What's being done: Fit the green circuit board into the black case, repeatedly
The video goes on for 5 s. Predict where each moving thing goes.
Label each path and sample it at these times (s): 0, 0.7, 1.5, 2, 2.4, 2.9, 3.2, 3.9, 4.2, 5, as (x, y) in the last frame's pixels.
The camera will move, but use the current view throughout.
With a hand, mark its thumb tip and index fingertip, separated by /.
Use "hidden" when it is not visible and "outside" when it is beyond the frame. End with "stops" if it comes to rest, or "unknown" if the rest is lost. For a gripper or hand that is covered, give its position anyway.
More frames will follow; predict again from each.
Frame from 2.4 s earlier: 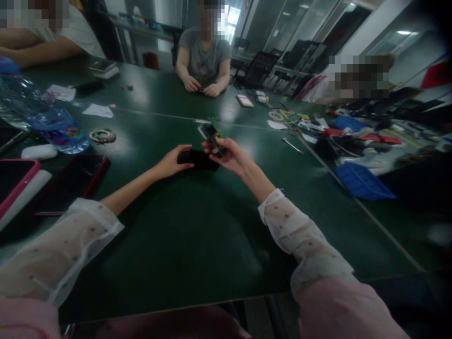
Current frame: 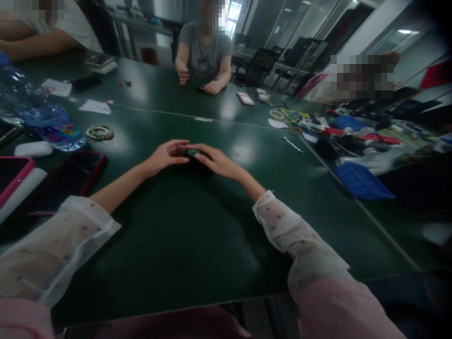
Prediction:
black case: (192, 160) (186, 155) (185, 154) (185, 154) (185, 156) (183, 155) (183, 155) (181, 153) (181, 152) (174, 146)
left hand: (188, 162)/(189, 143) (187, 147)/(181, 135) (186, 150)/(181, 135) (186, 149)/(182, 131) (186, 149)/(180, 128) (181, 146)/(179, 145) (181, 146)/(180, 144) (179, 143)/(176, 141) (176, 142)/(174, 140) (167, 138)/(169, 137)
right hand: (195, 156)/(185, 147) (195, 141)/(193, 139) (195, 143)/(192, 143) (195, 142)/(192, 143) (193, 142)/(189, 145) (194, 142)/(192, 145) (194, 141)/(191, 146) (194, 141)/(192, 145) (195, 141)/(192, 145) (203, 139)/(195, 142)

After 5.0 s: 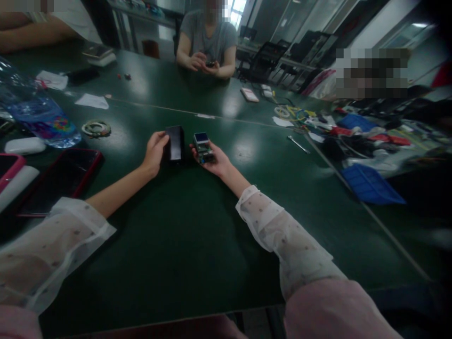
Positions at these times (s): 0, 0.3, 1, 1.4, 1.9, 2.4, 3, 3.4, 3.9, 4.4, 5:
green circuit board: (203, 149) (202, 149) (201, 150) (199, 150) (195, 150) (186, 148) (177, 146) (177, 143) hidden hidden hidden
black case: (174, 144) (167, 142) (166, 142) (171, 148) (173, 146) (176, 149) (171, 149) (170, 151) (186, 151) (187, 152) (181, 156)
left hand: (167, 136)/(169, 134) (159, 131)/(167, 132) (160, 125)/(168, 132) (167, 129)/(167, 134) (164, 130)/(163, 134) (167, 132)/(168, 136) (163, 134)/(169, 136) (162, 134)/(170, 137) (181, 144)/(182, 139) (175, 139)/(173, 140) (176, 139)/(175, 141)
right hand: (205, 137)/(196, 140) (206, 139)/(194, 140) (204, 139)/(194, 141) (202, 137)/(194, 141) (200, 137)/(197, 141) (188, 130)/(194, 131) (192, 134)/(188, 134) (171, 154)/(177, 143) (188, 147)/(193, 142) (195, 149)/(190, 150) (190, 151)/(187, 150)

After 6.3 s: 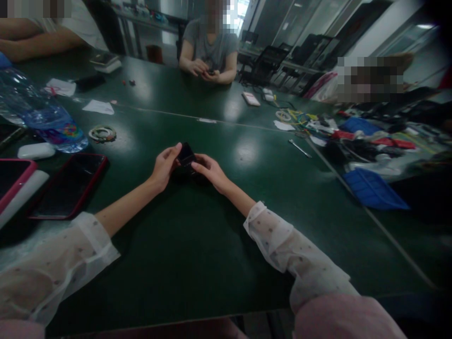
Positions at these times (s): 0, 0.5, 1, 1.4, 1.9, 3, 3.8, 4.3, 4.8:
black case: (186, 159) (197, 156) (198, 156) (198, 156) (190, 161) (189, 162) (184, 168) stops
left hand: (179, 145)/(182, 151) (194, 163)/(186, 147) (194, 162)/(185, 148) (193, 162)/(185, 148) (187, 161)/(182, 149) (183, 162)/(180, 149) (186, 168)/(184, 150) (189, 176)/(185, 152) (189, 179)/(188, 153)
right hand: (192, 163)/(190, 156) (201, 155)/(199, 156) (203, 154)/(201, 157) (202, 155)/(199, 156) (196, 162)/(192, 156) (188, 172)/(191, 157) (194, 176)/(184, 163) (185, 177)/(194, 150) (197, 164)/(192, 163)

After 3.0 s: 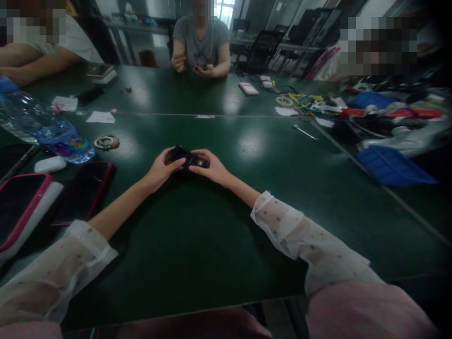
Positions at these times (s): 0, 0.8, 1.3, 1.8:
left hand: (184, 160)/(180, 148) (187, 166)/(184, 149) (191, 174)/(185, 150) (192, 176)/(187, 151)
right hand: (189, 170)/(191, 154) (196, 173)/(185, 161) (187, 174)/(193, 147) (198, 161)/(193, 160)

